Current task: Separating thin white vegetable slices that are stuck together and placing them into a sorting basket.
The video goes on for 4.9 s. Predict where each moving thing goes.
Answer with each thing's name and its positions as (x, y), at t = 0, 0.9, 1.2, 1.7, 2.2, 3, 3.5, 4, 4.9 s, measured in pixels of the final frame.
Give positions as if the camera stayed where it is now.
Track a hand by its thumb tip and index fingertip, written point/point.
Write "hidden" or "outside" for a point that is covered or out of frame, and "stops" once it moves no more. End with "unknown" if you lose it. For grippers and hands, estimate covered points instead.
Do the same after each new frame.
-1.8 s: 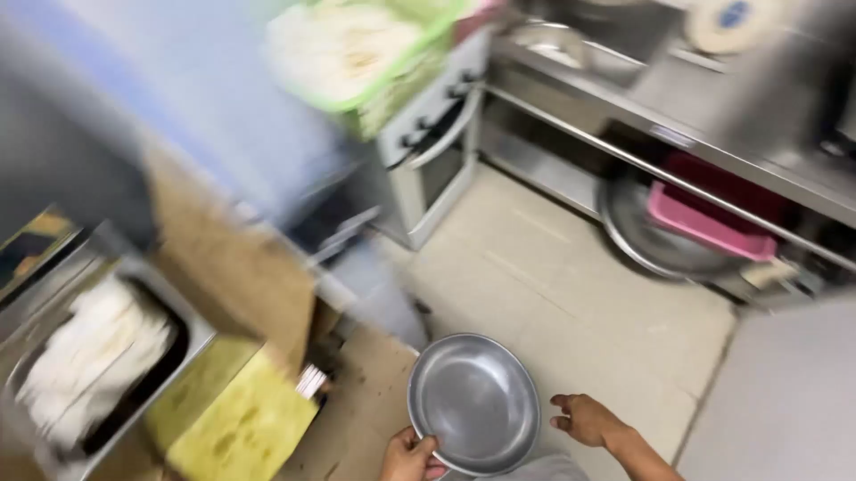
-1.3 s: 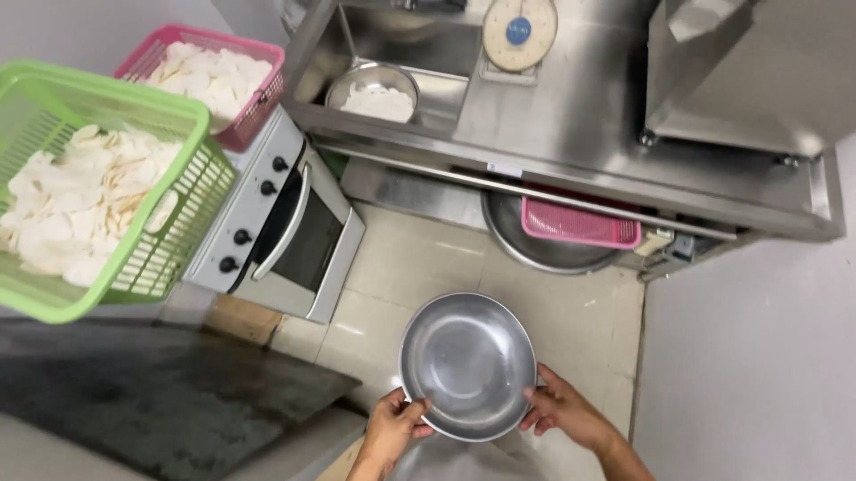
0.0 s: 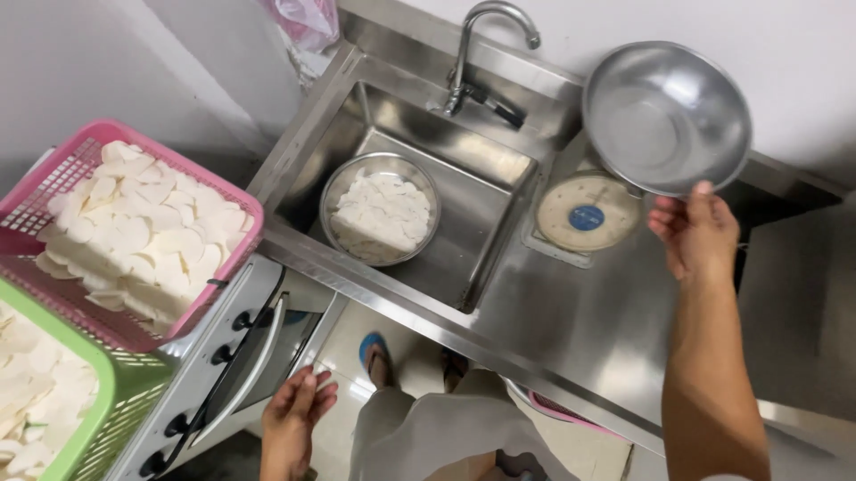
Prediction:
shallow steel weighing bowl: (666, 118) hidden hidden hidden hidden hidden hidden hidden (665, 160)
pink plastic basket of white slices: (127, 234) (127, 234) (127, 234) (127, 234) (127, 234) (127, 234) (129, 220) (257, 226) (556, 297)
handful of white vegetable slices: hidden hidden hidden hidden (194, 245) (161, 248) (155, 249) hidden hidden
left hand: (309, 377)/(311, 369) (181, 277)/(124, 257) (177, 267)/(109, 256) (170, 265)/(100, 257) (160, 262)/(99, 252) (133, 272)/(103, 251) (205, 301)/(177, 286) (268, 339)/(283, 313) (481, 325)/(485, 312)
right hand: (704, 184)/(688, 196) (170, 248)/(189, 191) (151, 258)/(180, 205) (135, 264)/(175, 201) (152, 261)/(174, 221) (114, 264)/(127, 237) (195, 198)/(206, 189) (348, 251)/(349, 243) (612, 281)/(610, 268)

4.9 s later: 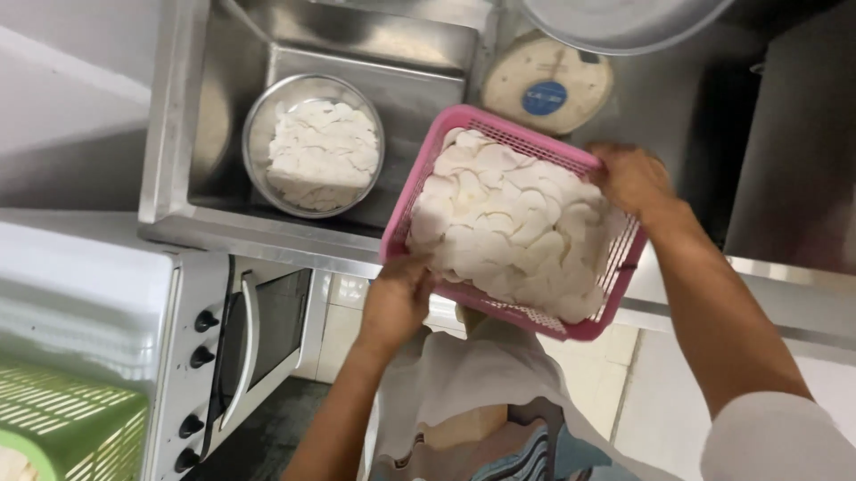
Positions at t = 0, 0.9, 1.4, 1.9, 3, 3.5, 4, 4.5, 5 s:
pink plastic basket of white slices: (514, 222) (542, 208) stops
handful of white vegetable slices: hidden (524, 178) (524, 184) outside outside outside stops
handful of white vegetable slices: hidden hidden hidden hidden hidden hidden (557, 245) (558, 254) (637, 176)
left hand: (434, 277)/(435, 263) (506, 225)/(497, 163) (507, 218)/(513, 181) (656, 45)/(691, 12) outside outside/(577, 2) (546, 272)/(538, 214) (538, 251)/(547, 240) (614, 162)/(621, 122)
right hand: (586, 174)/(582, 155) (513, 205)/(551, 162) (520, 220)/(528, 179) (672, 78)/outside outside (686, 67)/(690, 61) (569, 271)/(565, 223) (576, 267)/(567, 247) (648, 207)/(652, 166)

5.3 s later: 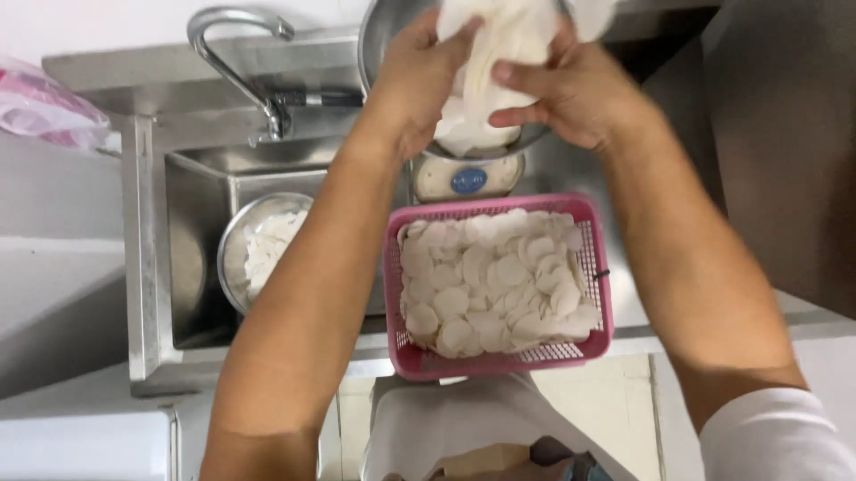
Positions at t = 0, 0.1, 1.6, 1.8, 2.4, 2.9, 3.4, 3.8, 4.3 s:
handful of white vegetable slices: (495, 56) (482, 53) (482, 31) (484, 33) (475, 105) stops
handful of white vegetable slices: hidden hidden hidden hidden hidden hidden (487, 273) (487, 273) (515, 253)
left hand: (478, 16)/(485, 16) (475, 33)/(460, 11) (455, 17)/outside (430, 11)/(433, 0) (405, 93)/(407, 70) (441, 310)/(439, 275) (467, 311)/(432, 269) (478, 312)/(443, 269) (501, 278)/(471, 251)
right hand: (504, 67)/(519, 24) (486, 47)/(493, 12) (501, 2)/outside (511, 5)/outside outside (534, 288)/(542, 252) (490, 305)/(496, 241) (520, 303)/(524, 237) (534, 313)/(533, 267)

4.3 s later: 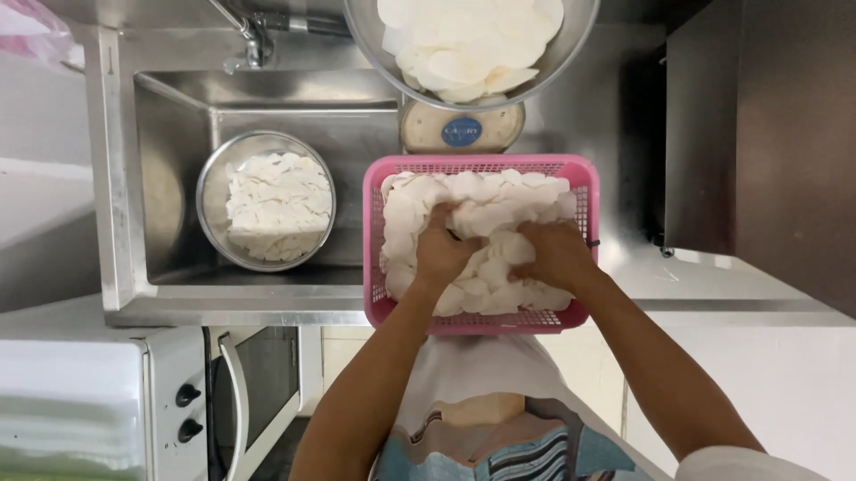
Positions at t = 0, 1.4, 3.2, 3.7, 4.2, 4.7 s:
handful of white vegetable slices: (498, 214) outside outside (471, 22) stops
left hand: (483, 239)/(455, 208) outside outside (413, 45)/(406, 24) (467, 264)/(451, 226) (465, 302)/(460, 268)
right hand: (513, 278)/(519, 231) outside outside (589, 49)/(606, 38) (498, 258)/(514, 195) (486, 303)/(480, 245)

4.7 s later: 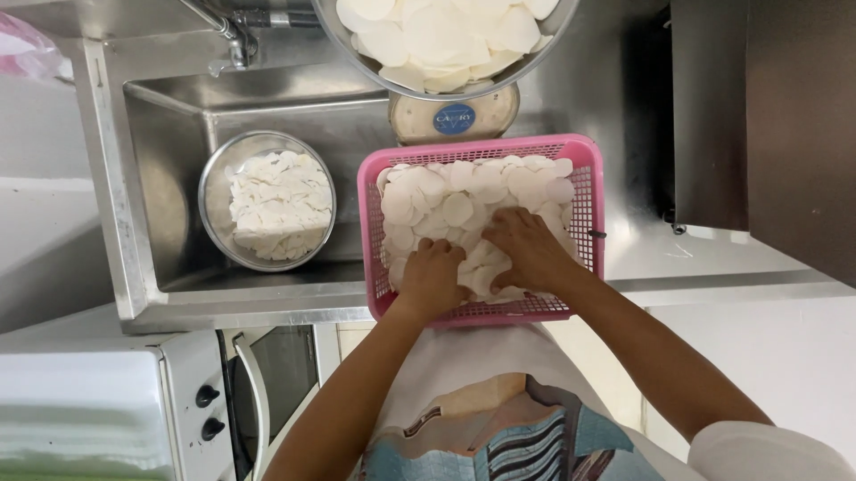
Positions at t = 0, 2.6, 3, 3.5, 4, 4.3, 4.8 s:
handful of white vegetable slices: (479, 265) (432, 18) (432, 18) (432, 18) hidden hidden hidden
thin round white vegetable slice: hidden hidden (449, 237) (493, 166) outside hidden hidden
left hand: (467, 292)/(460, 258) outside/(333, 20) (433, 244)/(439, 229) (474, 177)/(480, 168) outside (412, 235)/(417, 216) (501, 286)/(475, 256)
right hand: (488, 292)/(479, 233) (558, 32)/(545, 34) (473, 246)/(464, 240) (511, 142)/(513, 162) unknown

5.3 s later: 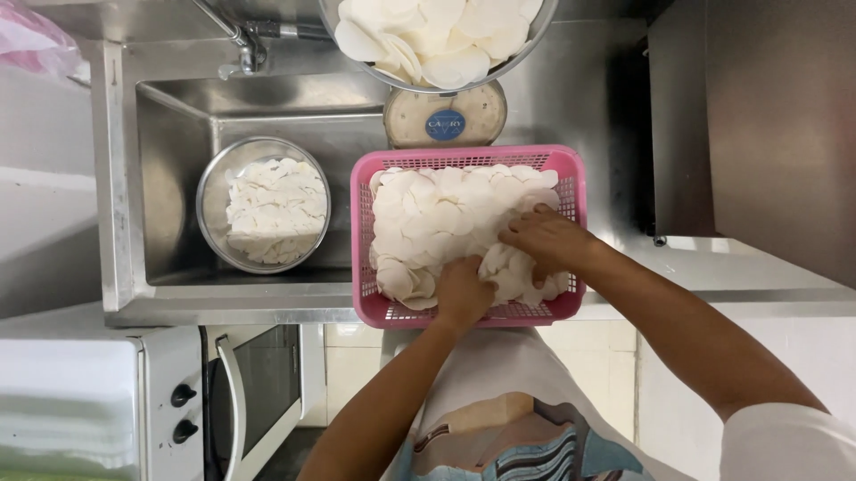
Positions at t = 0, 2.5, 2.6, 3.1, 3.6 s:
handful of white vegetable slices: (506, 267) outside (443, 30) stops
left hand: (493, 279)/(483, 265) outside outside (415, 258)/(405, 227) (429, 221)/(406, 199)
right hand: (542, 289)/(507, 245) outside outside (498, 245)/(497, 217) (474, 209)/(504, 171)

